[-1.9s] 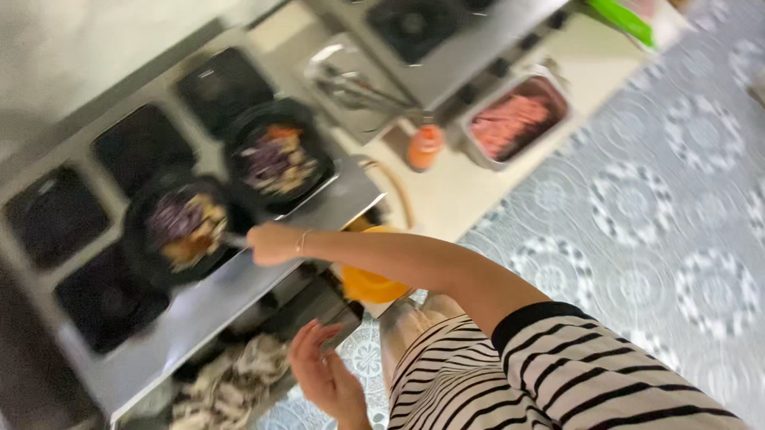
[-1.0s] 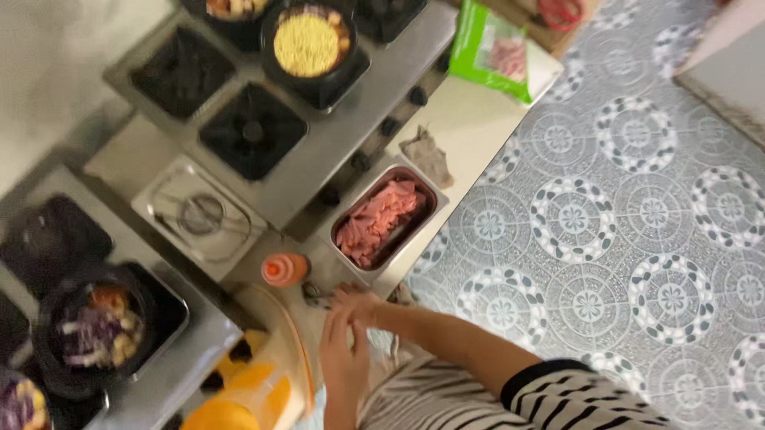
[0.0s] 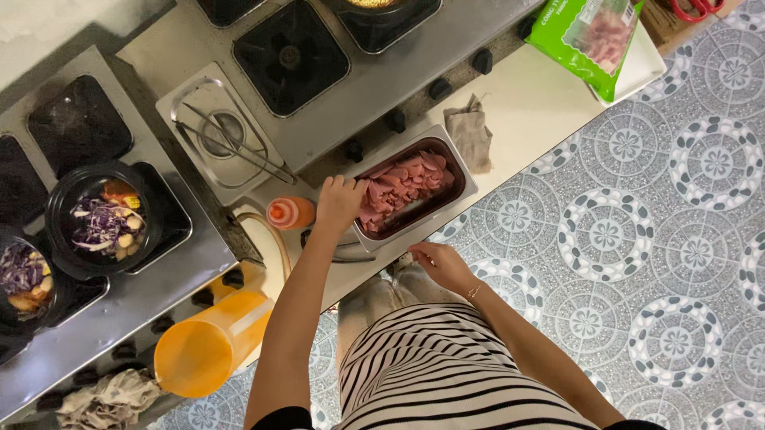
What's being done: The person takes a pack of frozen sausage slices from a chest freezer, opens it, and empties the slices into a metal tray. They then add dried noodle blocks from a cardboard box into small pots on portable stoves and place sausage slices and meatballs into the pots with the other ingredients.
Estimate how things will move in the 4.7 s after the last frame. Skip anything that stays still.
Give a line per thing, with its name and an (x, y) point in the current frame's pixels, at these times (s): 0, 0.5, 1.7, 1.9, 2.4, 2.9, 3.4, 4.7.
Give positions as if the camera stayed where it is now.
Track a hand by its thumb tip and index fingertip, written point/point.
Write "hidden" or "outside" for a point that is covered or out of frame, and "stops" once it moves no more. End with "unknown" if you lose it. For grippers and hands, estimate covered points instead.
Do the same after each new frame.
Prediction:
bunch of pink sausage slices: hidden (316, 194) (119, 212) (94, 227) (94, 227) (94, 227) hidden hidden
bunch of pink sausage slices: hidden hidden hidden hidden hidden (352, 181) (111, 190) (94, 221)
left hand: (359, 190)/(364, 181) (307, 204)/(316, 198) (105, 208)/(97, 193) (184, 206)/(177, 187) (361, 192)/(361, 180) (360, 185)/(348, 176) (123, 208)/(113, 202) (73, 217)/(67, 204)
right hand: (418, 256)/(410, 249) (408, 234)/(399, 229) (343, 277)/(335, 270) (360, 266)/(351, 261) (415, 262)/(405, 255) (421, 256)/(411, 251) (361, 251)/(354, 248) (355, 267)/(348, 261)

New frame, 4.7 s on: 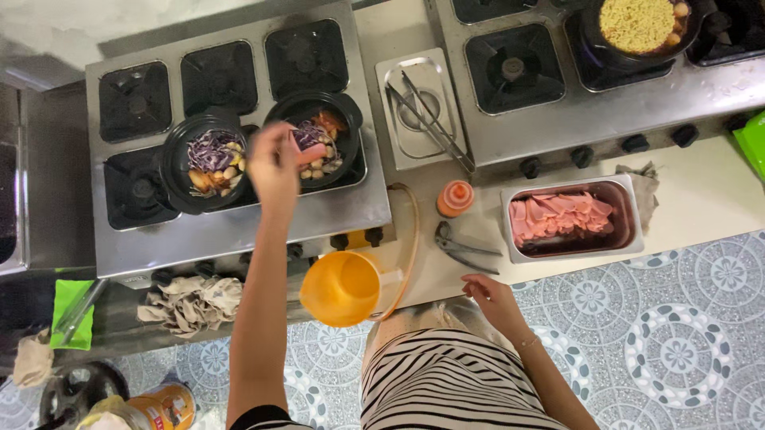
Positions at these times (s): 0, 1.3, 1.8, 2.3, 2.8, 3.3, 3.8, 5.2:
bunch of pink sausage slices: hidden hidden hidden hidden (491, 202) (299, 150) (293, 148) hidden
left hand: (288, 142)/(289, 130) (303, 153)/(298, 146) (517, 245)/(532, 212) (503, 221)/(503, 221) (476, 200)/(477, 190) (288, 144)/(286, 130) (346, 147)/(349, 135) (316, 167)/(314, 145)
right hand: (471, 287)/(464, 279) (484, 299)/(479, 291) (511, 301)/(505, 289) (529, 310)/(520, 299) (506, 291)/(498, 282) (439, 278)/(433, 270) (465, 290)/(460, 278) (520, 214)/(522, 197)

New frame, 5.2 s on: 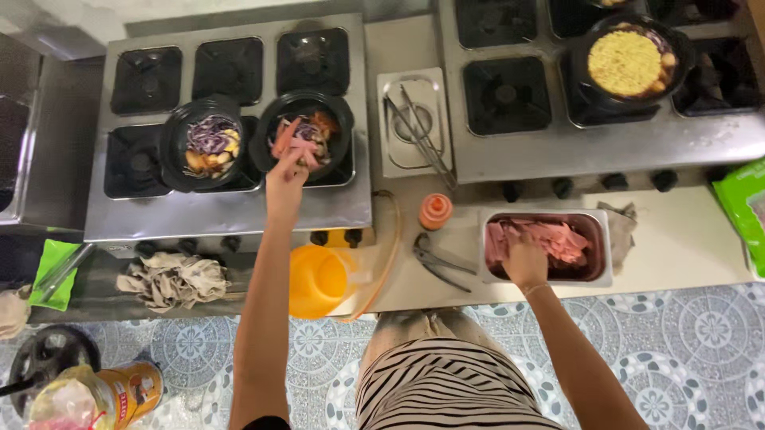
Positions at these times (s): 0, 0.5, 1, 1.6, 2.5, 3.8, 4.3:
bunch of pink sausage slices: hidden hidden (510, 249) (502, 212) (206, 143) (205, 156) (205, 156)
left hand: (306, 167)/(308, 146) (318, 229)/(325, 213) (418, 276)/(430, 264) (408, 267)/(418, 253) (191, 267)/(202, 253) (442, 308)/(452, 300) (425, 308)/(437, 301)
right hand: (501, 240)/(505, 224) (502, 270)/(510, 243) (507, 255)/(507, 241) (522, 212)/(503, 216) (248, 146)/(249, 144) (514, 255)/(519, 245) (542, 260)/(543, 257)

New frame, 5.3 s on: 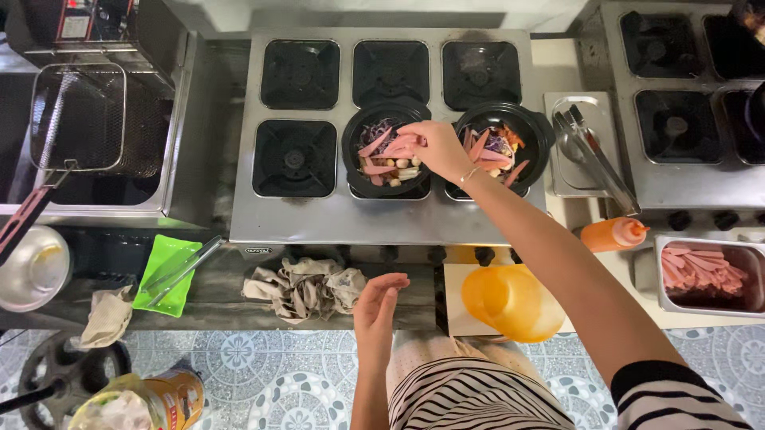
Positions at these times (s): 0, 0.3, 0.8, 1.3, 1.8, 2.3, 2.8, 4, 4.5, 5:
metal pot gripper pliers: (602, 294) (602, 294) (602, 294) (602, 294) (602, 294) (602, 294) (602, 294) (550, 291) (540, 289) (544, 285)
metal tray of sausage slices: (711, 276) (711, 276) (711, 276) (711, 276) (711, 276) (711, 276) (711, 276) (665, 288) (637, 298) (597, 308)
bunch of pink sausage slices: (402, 146) (395, 144) (392, 147) (393, 150) (398, 158) (402, 162) (414, 189) hidden hidden hidden
right hand: (413, 145)/(402, 131) (406, 145)/(397, 132) (401, 144)/(402, 137) (404, 146)/(403, 141) (406, 148)/(406, 149) (410, 164)/(403, 152) (568, 252)/(548, 252) (649, 336)/(638, 325) (617, 362)/(608, 344) (572, 369)/(560, 344)

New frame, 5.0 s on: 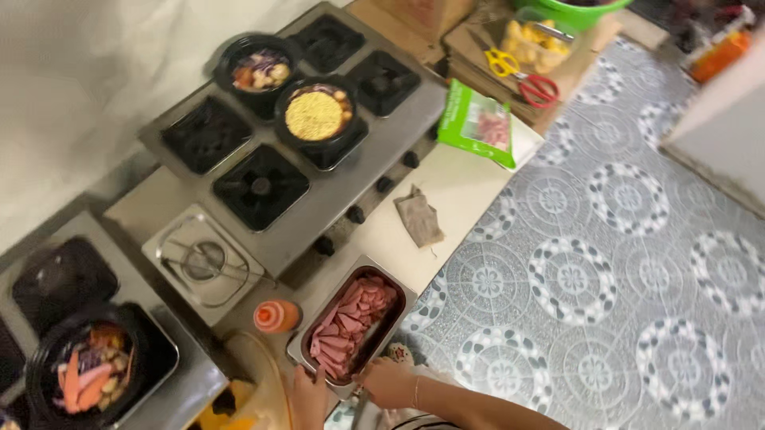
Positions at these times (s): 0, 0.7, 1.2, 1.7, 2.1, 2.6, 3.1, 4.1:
metal tray of sausage slices: (353, 325) (348, 303) (311, 289) hidden hidden hidden hidden hidden
left hand: (324, 358)/(311, 364) (309, 354)/(304, 356) (372, 380)/(369, 378) outside outside outside unknown
right hand: (374, 394)/(355, 378) (361, 330)/(369, 323) (389, 314)/(384, 312) outside outside outside unknown

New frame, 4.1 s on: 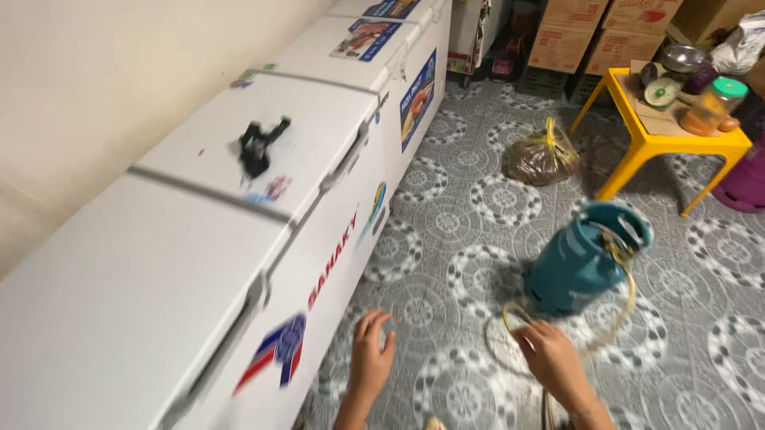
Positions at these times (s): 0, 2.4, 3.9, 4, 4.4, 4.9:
white chest freezer lid with meat picture: (341, 50) hidden hidden outside outside (341, 23)
clear zip bag of meatballs: hidden (331, 56) (351, 27) (369, 21) (434, 63) (388, 103)
right hand: (517, 339)/(518, 336) (401, 68)/(400, 71) (367, 26)/(367, 26) (386, 20)/(386, 21) (438, 61)/(440, 62) (395, 90)/(394, 90)

